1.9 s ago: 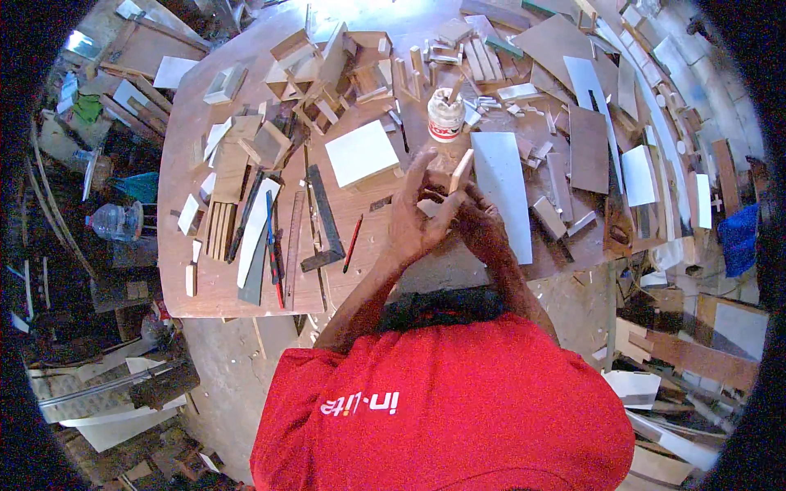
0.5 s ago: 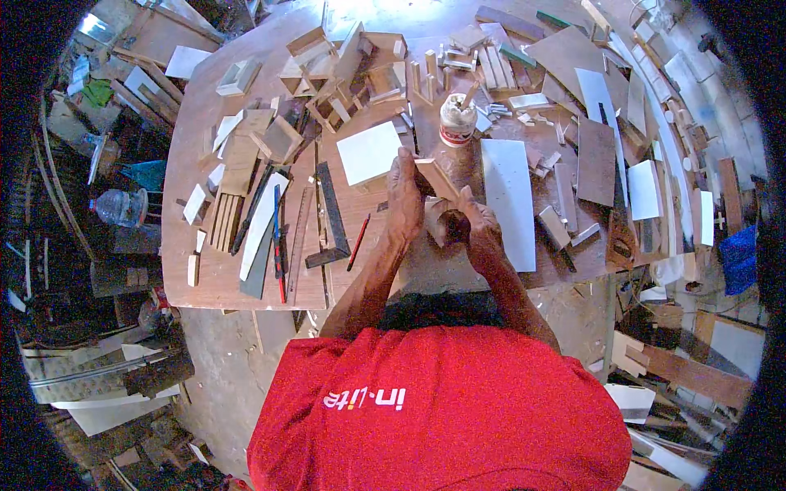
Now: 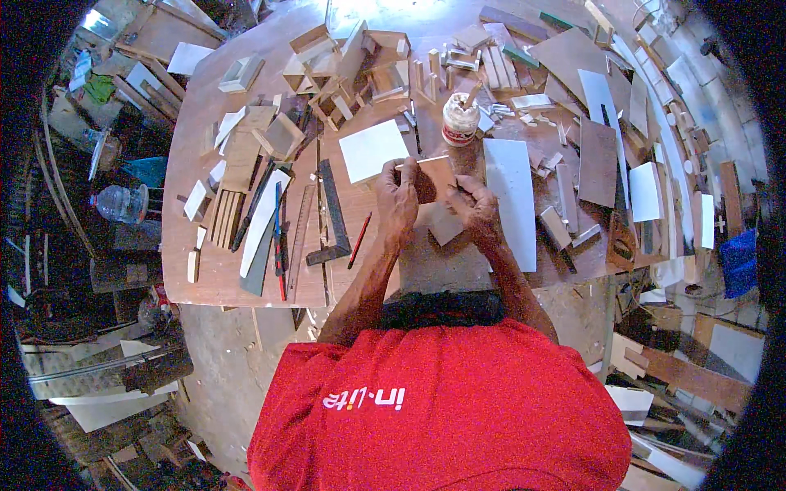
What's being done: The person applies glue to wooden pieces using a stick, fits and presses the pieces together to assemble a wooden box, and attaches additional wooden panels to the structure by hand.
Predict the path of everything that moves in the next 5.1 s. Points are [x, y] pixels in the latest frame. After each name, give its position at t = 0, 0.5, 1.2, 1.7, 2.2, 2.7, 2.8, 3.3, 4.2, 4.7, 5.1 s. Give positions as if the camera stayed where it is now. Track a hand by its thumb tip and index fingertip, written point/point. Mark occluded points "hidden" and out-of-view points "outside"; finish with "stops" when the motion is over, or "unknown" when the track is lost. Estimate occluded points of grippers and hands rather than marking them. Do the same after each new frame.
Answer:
small square plywood panel: [434, 179] [422, 159] [359, 120] [359, 120] [362, 115] [375, 115] [381, 119] [410, 131] [432, 157] [433, 167] [415, 163]
left hand: [408, 159]/[412, 164] [420, 174]/[421, 170] [347, 133]/[348, 130] [352, 133]/[354, 125] [351, 124]/[356, 118] [385, 123]/[363, 117] [392, 128]/[367, 121] [394, 145]/[403, 133] [418, 161]/[423, 150] [426, 174]/[422, 165] [422, 172]/[416, 167]
right hand: [455, 182]/[449, 180] [428, 196]/[431, 180] [483, 220]/[481, 217] [483, 223]/[480, 219] [482, 222]/[479, 219] [448, 166]/[445, 155] [438, 152]/[437, 140] [434, 137]/[433, 116] [456, 138]/[443, 135] [466, 143]/[455, 134] [450, 160]/[445, 149]

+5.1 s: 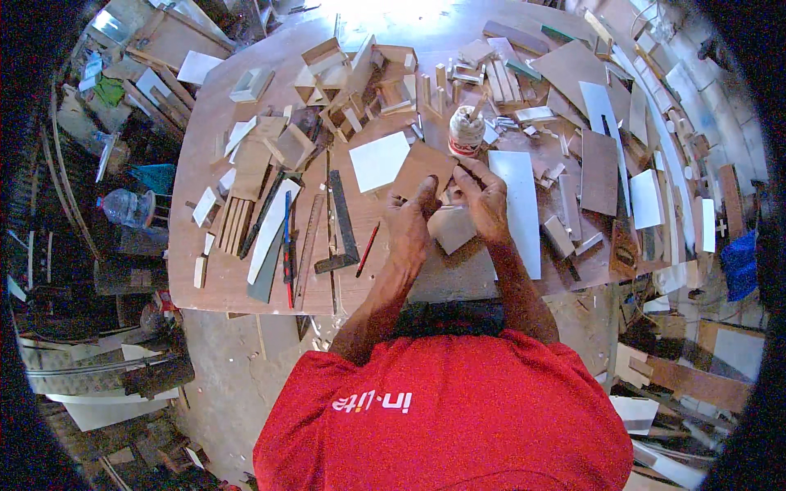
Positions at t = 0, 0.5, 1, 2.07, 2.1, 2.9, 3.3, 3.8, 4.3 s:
small square plywood panel: [424, 173] [431, 178] [431, 194] [433, 195] [432, 192] [368, 131] [369, 129] stops
left hand: [431, 182]/[424, 177] [419, 176]/[422, 177] [412, 175]/[410, 175] [428, 177]/[437, 180] [426, 174]/[432, 174] [358, 136]/[357, 122] [355, 142]/[346, 117] [367, 143]/[359, 123] [378, 142]/[365, 124]
right hand: [457, 170]/[452, 160] [457, 172]/[452, 161] [447, 172]/[439, 175] [453, 166]/[442, 168] [453, 167]/[443, 169] [471, 207]/[469, 202] [490, 226]/[488, 222] [506, 238]/[503, 235] [505, 240]/[502, 235]

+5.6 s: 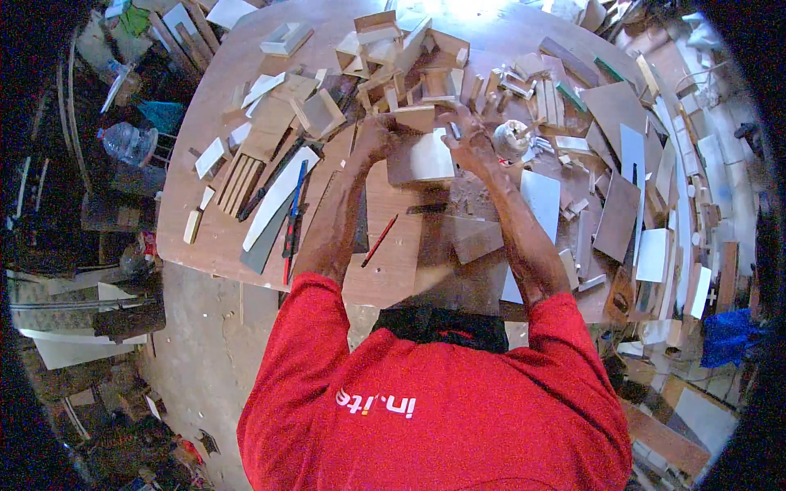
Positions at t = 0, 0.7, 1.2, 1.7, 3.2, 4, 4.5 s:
left hand: [413, 137]/[410, 124] [411, 136]/[406, 116] [394, 139]/[390, 119] [406, 136]/[402, 120] stops
right hand: [447, 132]/[452, 106] [430, 131]/[430, 113] [431, 132]/[430, 116] stops

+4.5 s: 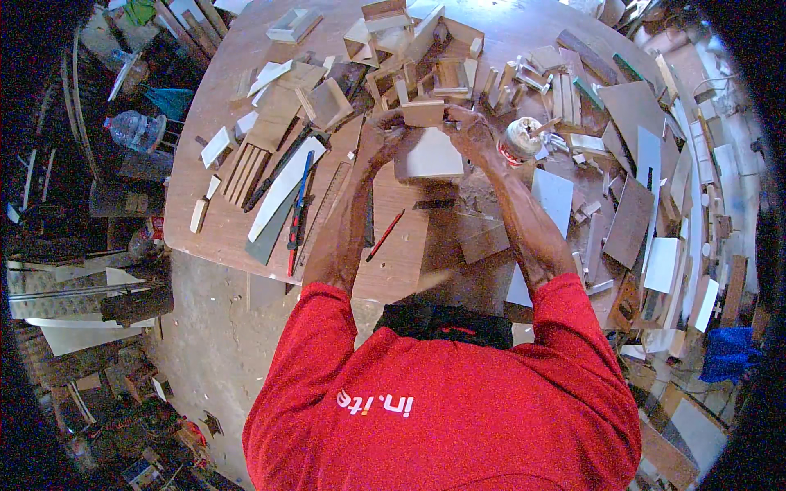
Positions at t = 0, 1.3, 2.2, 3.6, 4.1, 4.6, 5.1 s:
small square plywood panel: [422, 114] [421, 113] [420, 113] [539, 226] [537, 242] stops
large brown rectangular board: [630, 222] [630, 222] [630, 222] [630, 222] [630, 222] [632, 205] [631, 208]
left hand: [416, 127]/[414, 116] [380, 136]/[368, 103] [401, 127]/[397, 99] [539, 223]/[539, 221] [531, 233]/[534, 229] [528, 235]/[528, 233] [528, 234]/[522, 235]
right hand: [443, 125]/[445, 112] [520, 203]/[523, 195] [534, 237]/[530, 237] [548, 241]/[545, 237] [591, 181]/[602, 167] [592, 172]/[600, 152] [600, 180]/[606, 168]

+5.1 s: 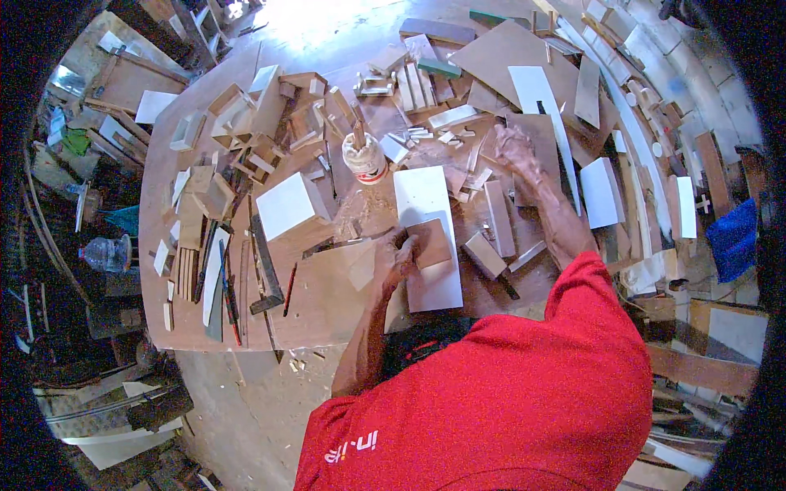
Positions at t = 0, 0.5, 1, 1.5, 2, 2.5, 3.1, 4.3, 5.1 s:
long rectangular plywood panel: hidden [481, 154] [469, 163] [480, 159] [451, 212] [418, 240] [303, 209] [284, 174] [283, 176]
left hand: [415, 238]/[413, 241] [418, 237]/[411, 239] [422, 239]/[411, 234] [425, 240]/[409, 228] [424, 223]/[402, 196] [381, 224]/[386, 230] [278, 227]/[280, 216] [252, 201]/[260, 184] [255, 201]/[261, 188]
right hand: [496, 144]/[498, 129] [481, 162]/[490, 145] [456, 154]/[484, 137] [495, 161]/[487, 158] [486, 206]/[467, 205] [431, 243]/[428, 229] [337, 205]/[335, 190] [318, 168]/[315, 156] [319, 173]/[317, 164]

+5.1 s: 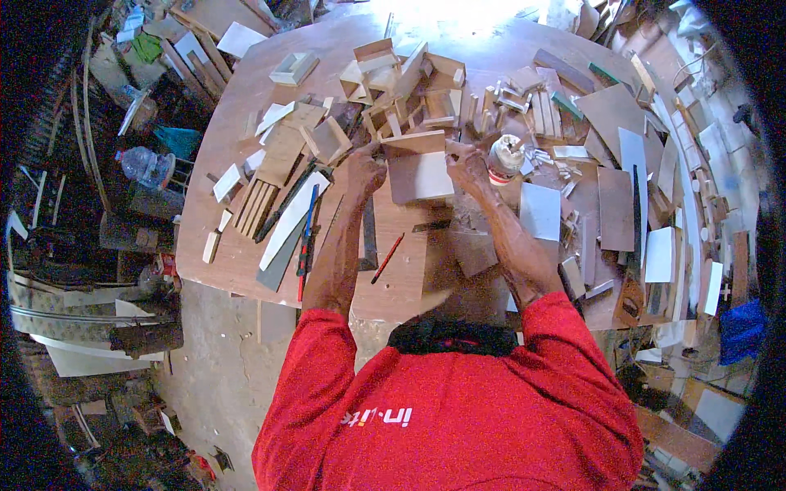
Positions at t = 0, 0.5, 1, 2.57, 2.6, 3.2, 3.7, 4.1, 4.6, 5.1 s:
long rectangular plywood panel: [413, 145] [414, 145] [413, 143] [529, 232] [532, 231] [545, 245] [522, 259] [496, 250] [515, 253] [544, 249]
left hand: [378, 159]/[386, 148] [383, 162]/[380, 140] [389, 154]/[380, 118] [526, 208]/[538, 224] [532, 213]/[543, 228] [541, 243]/[554, 246] [523, 257]/[518, 244] [497, 248]/[494, 240] [519, 247]/[505, 238] [549, 244]/[534, 220]
right hand: [448, 156]/[447, 148] [451, 162]/[449, 144] [475, 196]/[477, 179] [550, 197]/[552, 176] [555, 196]/[553, 180] [556, 222]/[536, 217] [542, 284]/[532, 265] [577, 280]/[575, 276] [558, 283]/[577, 270] [569, 282]/[575, 263]

